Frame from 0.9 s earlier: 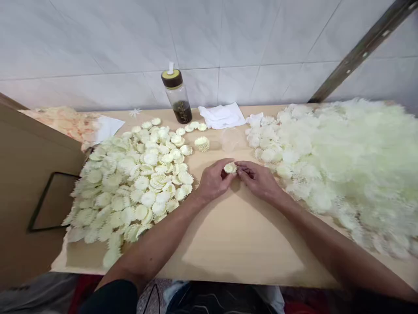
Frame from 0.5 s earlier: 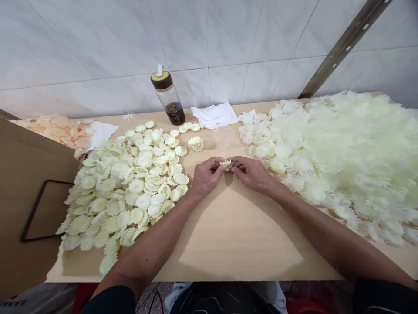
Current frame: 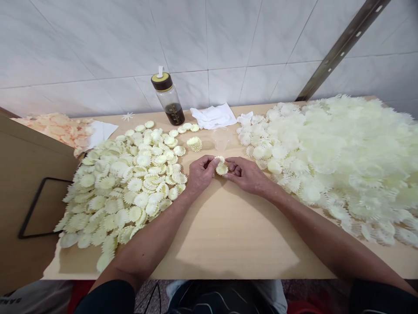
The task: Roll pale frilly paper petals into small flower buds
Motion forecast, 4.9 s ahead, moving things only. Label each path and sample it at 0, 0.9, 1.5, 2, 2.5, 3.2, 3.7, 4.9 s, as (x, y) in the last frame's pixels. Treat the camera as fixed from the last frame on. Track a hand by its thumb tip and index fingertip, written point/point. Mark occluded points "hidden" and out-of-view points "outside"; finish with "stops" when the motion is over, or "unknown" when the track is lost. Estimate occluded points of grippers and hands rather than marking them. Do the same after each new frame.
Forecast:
pale frilly paper petal: (220, 160) (216, 160) (216, 160) (227, 165) (230, 167) (227, 164) (238, 158) (254, 157)
pale frilly paper petal cup: (222, 169) (221, 170) (224, 173) (227, 182) stops
left hand: (220, 159)/(219, 164) (214, 154)/(210, 166) (215, 155)/(212, 162) (224, 158)/(221, 171) (228, 164)/(225, 173) (224, 162)/(224, 174) (222, 160)/(225, 168) (224, 162)/(225, 168)
right hand: (225, 175)/(224, 162) (221, 176)/(219, 164) (222, 178)/(223, 172) (224, 172)/(223, 156) (227, 169)/(223, 165) (226, 169)/(221, 155) (238, 155)/(237, 165) (247, 146)/(250, 157)

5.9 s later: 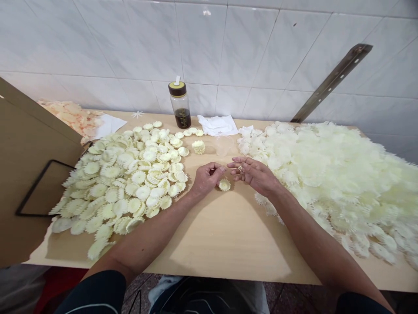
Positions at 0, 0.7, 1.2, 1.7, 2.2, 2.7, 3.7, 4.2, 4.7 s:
pale frilly paper petal: (240, 169) (250, 164) (238, 168) (245, 163) (248, 163) (244, 165) (238, 169) stops
left hand: (227, 168)/(225, 172) (226, 167)/(225, 172) (231, 169)/(229, 169) (239, 160)/(238, 162) (233, 161)/(231, 166) (233, 164)/(232, 166) (239, 170)/(239, 165) (239, 164)/(231, 165) (238, 164)/(232, 169)
right hand: (241, 165)/(236, 160) (246, 153)/(247, 161) (237, 165)/(235, 164) (238, 162)/(238, 162) (244, 160)/(242, 166) (245, 160)/(241, 165) (239, 170)/(241, 162) (236, 171)/(235, 158) (236, 170)/(233, 168)

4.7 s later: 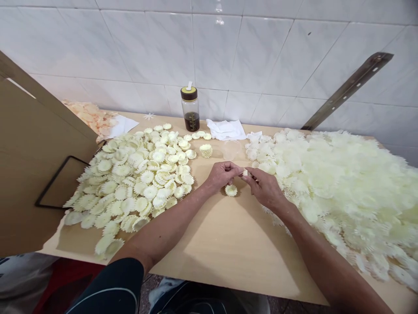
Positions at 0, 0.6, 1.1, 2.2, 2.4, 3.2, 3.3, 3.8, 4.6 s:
pale frilly paper petal: (245, 173) (254, 169) (255, 166) (250, 167) (244, 171) (243, 172) (243, 171) (253, 168) (250, 172)
right hand: (243, 175)/(240, 173) (253, 166)/(246, 166) (255, 166)/(249, 170) (248, 172)/(248, 156) (245, 177)/(244, 156) (246, 173)/(240, 163) (246, 173)/(241, 162) (255, 165)/(249, 163) (247, 176)/(242, 168)

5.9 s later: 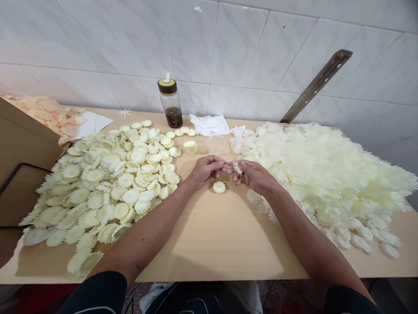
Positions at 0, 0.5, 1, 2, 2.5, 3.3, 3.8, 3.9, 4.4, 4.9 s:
right hand: (238, 163)/(232, 167) (235, 164)/(232, 168) (233, 165)/(231, 165) (232, 167)/(231, 167) (234, 166)/(237, 159) (235, 169)/(234, 172) (231, 167)/(238, 177) (232, 166)/(237, 176) (235, 165)/(238, 168) (237, 169)/(228, 164)

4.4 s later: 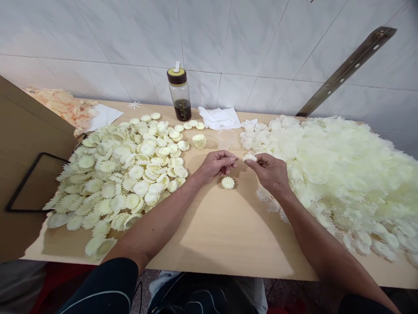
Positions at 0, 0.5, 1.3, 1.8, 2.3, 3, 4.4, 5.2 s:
pale frilly paper petal: (250, 158) (242, 162) (244, 164) (243, 165) (243, 161) (240, 161) (238, 160) (239, 153)
right hand: (246, 160)/(249, 163) (248, 164)/(239, 159) (239, 164)/(244, 167) (241, 162)/(242, 167) (245, 160)/(247, 160) (242, 161)/(238, 159) (242, 158)/(237, 160) (240, 156)/(246, 158)

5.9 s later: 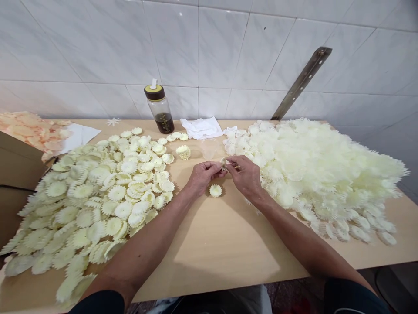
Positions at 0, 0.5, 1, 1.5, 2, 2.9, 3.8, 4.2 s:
right hand: (227, 164)/(225, 160) (226, 168)/(226, 164) (225, 164)/(226, 168) (226, 163)/(225, 165) (227, 169)/(221, 164) (224, 170)/(220, 168) (219, 173)/(217, 157) (223, 169)/(219, 166)

